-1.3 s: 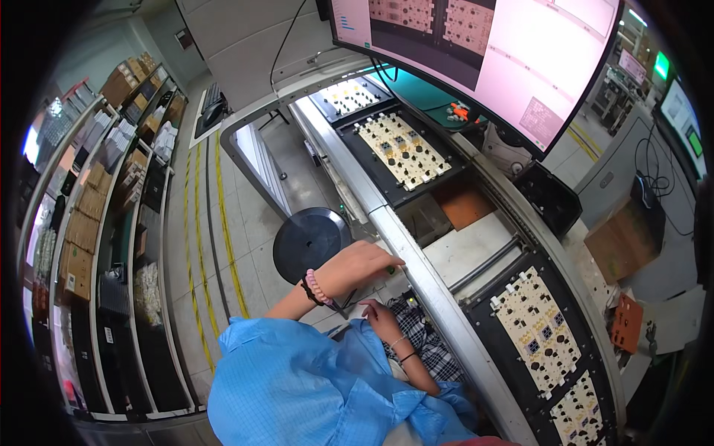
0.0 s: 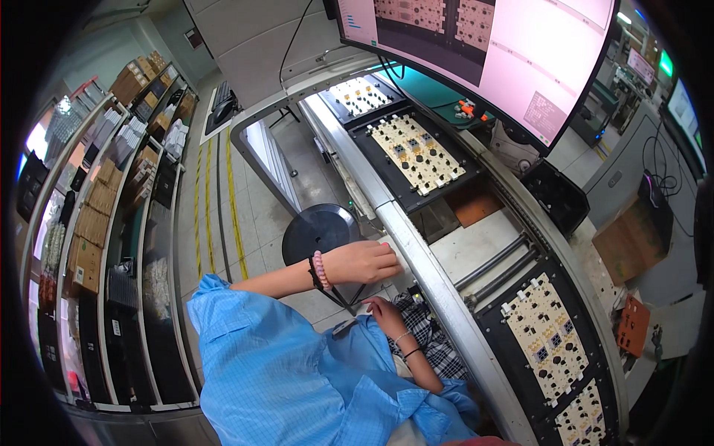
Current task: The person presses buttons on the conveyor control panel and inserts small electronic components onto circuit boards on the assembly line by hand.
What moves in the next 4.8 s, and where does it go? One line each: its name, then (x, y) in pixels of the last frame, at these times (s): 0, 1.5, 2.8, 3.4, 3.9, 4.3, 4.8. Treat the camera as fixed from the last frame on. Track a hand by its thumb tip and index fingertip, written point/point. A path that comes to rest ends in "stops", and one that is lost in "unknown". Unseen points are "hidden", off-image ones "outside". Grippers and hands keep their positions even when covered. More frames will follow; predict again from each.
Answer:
left hand: (382, 271)/(403, 265) (374, 262)/(395, 255) (368, 248)/(391, 242) (364, 243)/(386, 239) (359, 238)/(387, 235) (367, 237)/(386, 231) (366, 239)/(381, 231)
right hand: (373, 306)/(366, 301) (372, 299)/(364, 294) (366, 288)/(360, 284) (364, 285)/(358, 281) stops

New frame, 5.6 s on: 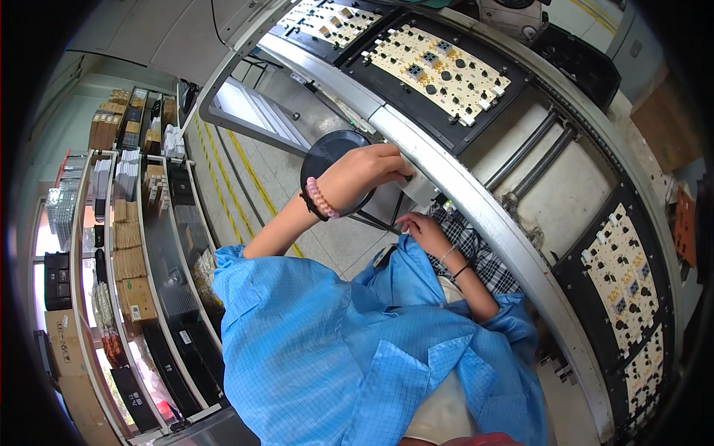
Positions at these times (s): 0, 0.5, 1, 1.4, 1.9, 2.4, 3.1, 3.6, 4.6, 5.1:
left hand: (398, 179)/(409, 171) (401, 174)/(400, 161) (396, 174)/(400, 163) (392, 171)/(399, 161) (384, 158)/(389, 143) (368, 152)/(374, 139) (357, 151)/(368, 139) (359, 148)/(369, 134) (359, 144)/(362, 130) (352, 134)/(358, 126)
right hand: (411, 223)/(400, 220) (408, 220)/(398, 219) (407, 220)/(397, 217) (405, 218)/(394, 216) (403, 215)/(392, 214) (402, 211)/(392, 210) (398, 208)/(389, 207) (396, 208)/(387, 206) (392, 203)/(383, 202) (390, 201)/(380, 200)

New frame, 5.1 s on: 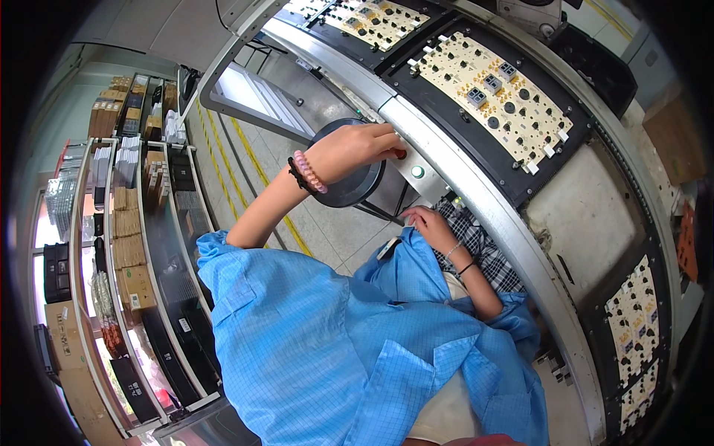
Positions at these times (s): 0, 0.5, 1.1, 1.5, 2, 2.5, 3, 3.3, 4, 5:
left hand: (394, 157)/(400, 148) (397, 149)/(398, 138) (362, 108)/(361, 116) (436, 116)/(438, 124) (441, 143)/(447, 142) (409, 122)/(467, 115) (402, 116)/(412, 127) (396, 118)/(400, 132) (403, 136)/(396, 99) (502, 207)/(491, 155)
right hand: (416, 217)/(406, 215) (413, 213)/(403, 211) (411, 211)/(400, 210) (411, 209)/(401, 206) (407, 206)/(397, 204) (410, 190)/(407, 182) (406, 211)/(408, 205) (418, 228)/(422, 221) (555, 179)/(535, 216) (551, 163)/(524, 218)

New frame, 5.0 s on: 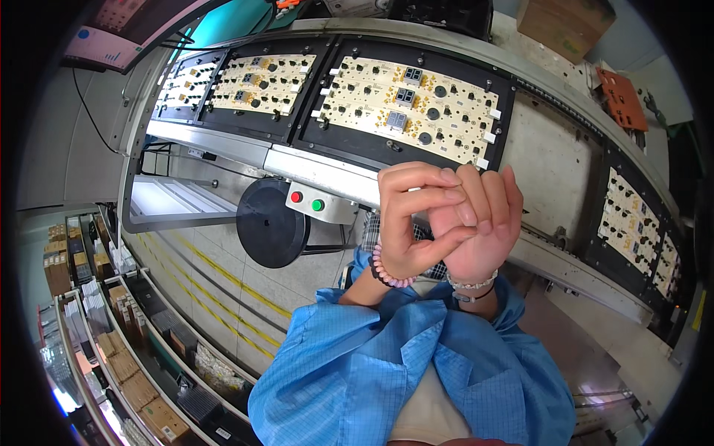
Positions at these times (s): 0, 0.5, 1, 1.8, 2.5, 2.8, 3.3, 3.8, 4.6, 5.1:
left hand: (478, 230)/(449, 189) (457, 213)/(442, 193) (444, 206)/(433, 189) (394, 206)/(406, 183) (346, 102)/(341, 70) (351, 104)/(339, 68) (340, 129)/(333, 86) (327, 156)/(324, 110) (405, 172)/(407, 118) (391, 165)/(386, 103)
right hand: (507, 163)/(505, 232) (479, 163)/(474, 226) (470, 157)/(463, 218) (467, 174)/(442, 212) (509, 144)/(504, 110) (498, 145)/(497, 112) (491, 171)/(491, 139) (489, 193)/(486, 166) (450, 102)/(431, 74) (453, 47)/(435, 48)

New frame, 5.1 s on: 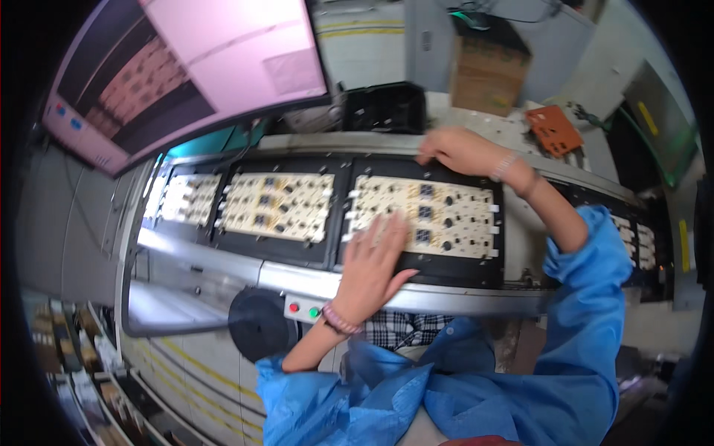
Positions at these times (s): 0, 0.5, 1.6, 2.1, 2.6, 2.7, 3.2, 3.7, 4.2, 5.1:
small black electronic component: hidden hidden hidden hidden hidden (404, 255) (392, 251) (375, 254) (359, 257) (383, 257)
left hand: (414, 272)/(403, 222) (361, 258)/(360, 237) (313, 251)/(319, 227) (324, 251)/(353, 239) (369, 252)/(371, 231) (388, 264)/(390, 249) (380, 260)/(385, 249) (358, 264)/(358, 259) (351, 259)/(350, 254) (373, 261)/(376, 255)
right hand: (437, 155)/(422, 158) (348, 122)/(352, 112) (331, 149)/(324, 146) (369, 258)/(372, 250) (429, 156)/(420, 142) (425, 167)/(417, 155) (416, 180)/(400, 169) (354, 116)/(354, 114) (353, 107)/(357, 105) (412, 190)/(410, 187)

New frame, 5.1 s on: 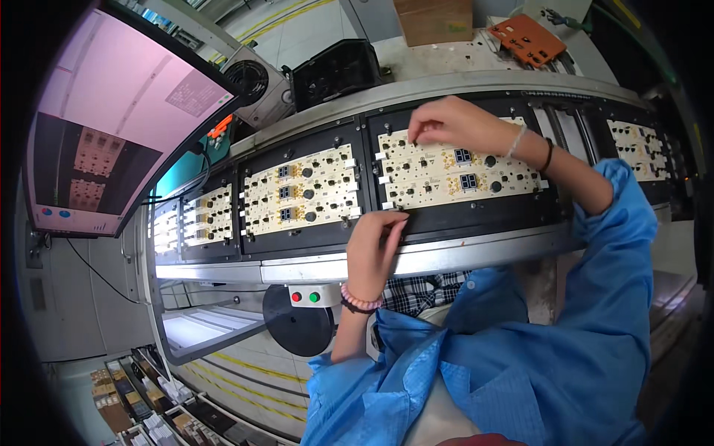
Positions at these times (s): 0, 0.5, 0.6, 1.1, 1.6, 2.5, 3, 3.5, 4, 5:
small black electronic component: (406, 217) (430, 176) (434, 175) (434, 176) (435, 178) hidden hidden hidden hidden hidden
small black electronic component: (414, 142) (423, 140) (422, 139) (422, 136) (428, 135) hidden hidden hidden hidden hidden
left hand: (397, 223)/(399, 216) (426, 179)/(427, 175) (429, 178)/(428, 175) (429, 182)/(429, 177) (425, 190)/(428, 178) (384, 234)/(389, 222) (389, 202)/(378, 164) (402, 182)/(383, 148) (405, 213)/(389, 169) (348, 237)/(332, 200)
right hand: (419, 141)/(417, 138) (434, 141)/(434, 133) (431, 141)/(433, 134) (431, 135)/(435, 130) (437, 137)/(441, 132) (443, 151)/(438, 141) (553, 135)/(541, 117) (558, 153)/(534, 128) (564, 177)/(544, 154) (506, 191)/(483, 169)

